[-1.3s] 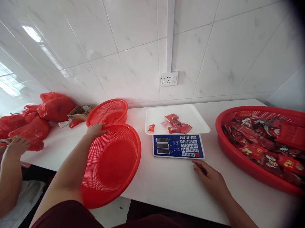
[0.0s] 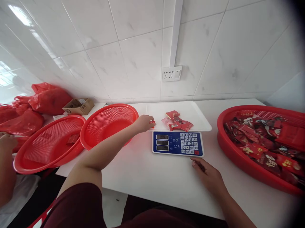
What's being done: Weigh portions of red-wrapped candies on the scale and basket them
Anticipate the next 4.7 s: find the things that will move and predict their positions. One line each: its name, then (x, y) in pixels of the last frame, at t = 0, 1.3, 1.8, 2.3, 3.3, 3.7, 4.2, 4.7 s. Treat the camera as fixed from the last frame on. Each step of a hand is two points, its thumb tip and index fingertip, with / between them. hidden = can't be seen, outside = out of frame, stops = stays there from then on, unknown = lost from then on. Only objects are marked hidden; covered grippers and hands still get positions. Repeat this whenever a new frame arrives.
red plastic basket: (110, 125) (110, 125) (110, 125) (110, 125) (111, 128) (111, 111) (122, 110) (122, 110)
small orange-red candy: (152, 122) (122, 124) (122, 124) (122, 124) hidden hidden hidden hidden
pink candy packet: (166, 122) (151, 114) (136, 125) (123, 135) (123, 135) hidden hidden hidden
bunch of red candy packets: (178, 122) (178, 122) (178, 122) (180, 116) (116, 112) stops
left hand: (155, 123)/(154, 122) (151, 112)/(152, 112) (173, 120)/(169, 110) (182, 121)/(180, 115) (124, 145)/(129, 134) (112, 126)/(116, 119) (147, 130)/(142, 116) (185, 168)/(197, 163)
right hand: (193, 163)/(190, 160) (194, 163)/(190, 160) (194, 164)/(189, 160) (194, 164)/(189, 161) (193, 165)/(189, 161) (193, 164)/(189, 160) (294, 149)/(285, 139) outside/(298, 162)

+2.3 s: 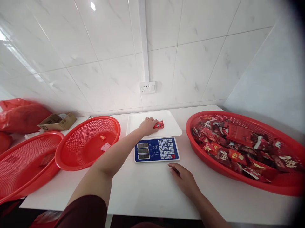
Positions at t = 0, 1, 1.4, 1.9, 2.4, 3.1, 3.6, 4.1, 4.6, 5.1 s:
red plastic basket: (88, 142) (89, 143) (91, 125) (101, 123) stops
bunch of red candy packets: (158, 125) (98, 125) stops
few red-wrapped candies: hidden hidden hidden hidden hidden (261, 144) (267, 145) (267, 140) (266, 134) (175, 122)
left hand: (158, 129)/(157, 124) (104, 159)/(110, 147) (93, 140)/(98, 132) (126, 141)/(120, 128) (162, 173)/(169, 167) (157, 168)/(163, 168) stops
right hand: (171, 169)/(168, 166) (170, 170)/(169, 167) (170, 169)/(168, 166) (231, 144)/(226, 137) (253, 164)/(244, 154) (251, 147)/(254, 145) (257, 144)/(256, 144) unknown

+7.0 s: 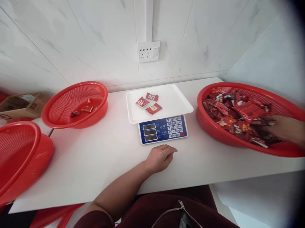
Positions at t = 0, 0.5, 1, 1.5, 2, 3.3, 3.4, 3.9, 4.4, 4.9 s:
handful of red-wrapped candies: hidden outside outside (198, 98) (186, 150) (175, 149) (176, 148) (164, 138) (142, 121) (169, 164)
left hand: (170, 153)/(177, 152) (171, 151)/(177, 151) (171, 151)/(177, 151) (169, 153)/(177, 152) (170, 144)/(174, 138) (174, 151)/(172, 138) (174, 149)/(172, 137) (172, 142)/(165, 136) (151, 118)/(146, 112) (177, 168)/(175, 162)

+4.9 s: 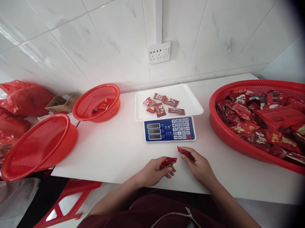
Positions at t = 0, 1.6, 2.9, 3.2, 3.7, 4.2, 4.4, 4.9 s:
red plastic basket: (38, 146) (38, 146) (65, 161) (83, 163) (107, 165) (106, 172) (112, 172) (115, 174)
red plastic basket: (97, 103) (97, 103) (97, 103) (87, 110) (64, 126) (58, 135) (53, 144) (48, 151)
left hand: (174, 168)/(176, 163) (184, 176)/(187, 168) (94, 121)/(93, 108) unknown
right hand: (183, 154)/(179, 147) (227, 140)/(226, 131) (175, 158)/(173, 157) stops

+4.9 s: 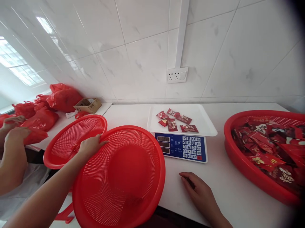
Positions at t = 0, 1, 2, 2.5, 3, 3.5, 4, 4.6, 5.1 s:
red plastic basket: (120, 177) (118, 125) (120, 120) stops
red plastic basket: (75, 140) (59, 141) (67, 137) stops
few red-wrapped candies: (165, 117) (165, 117) (163, 117) (162, 115) (127, 121) (127, 121) (127, 121) hidden hidden
left hand: (108, 140)/(101, 137) (105, 119)/(102, 120) (162, 129)/(165, 115) (160, 115)/(160, 116) (165, 121)/(162, 109) (192, 124)/(185, 116) (181, 114)/(180, 111) (146, 108)/(142, 106) (170, 119)/(173, 115)

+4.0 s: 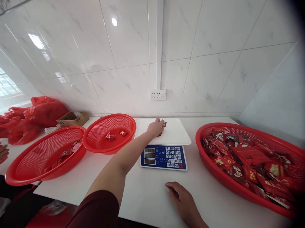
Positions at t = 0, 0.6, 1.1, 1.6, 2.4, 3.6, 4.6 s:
few small red candies: hidden hidden hidden hidden (263, 162) (170, 134) (161, 132)
left hand: (164, 127)/(163, 124) (134, 122)/(131, 120) (155, 131)/(157, 128) (145, 145)/(147, 140) (158, 166)/(160, 165) (157, 166)/(160, 166) (159, 167)/(161, 167)
right hand: (169, 188)/(165, 187) (168, 188)/(164, 188) (169, 189)/(165, 188) (178, 184)/(172, 182) (259, 162)/(256, 160) (168, 126)/(169, 123) (261, 158)/(267, 151)

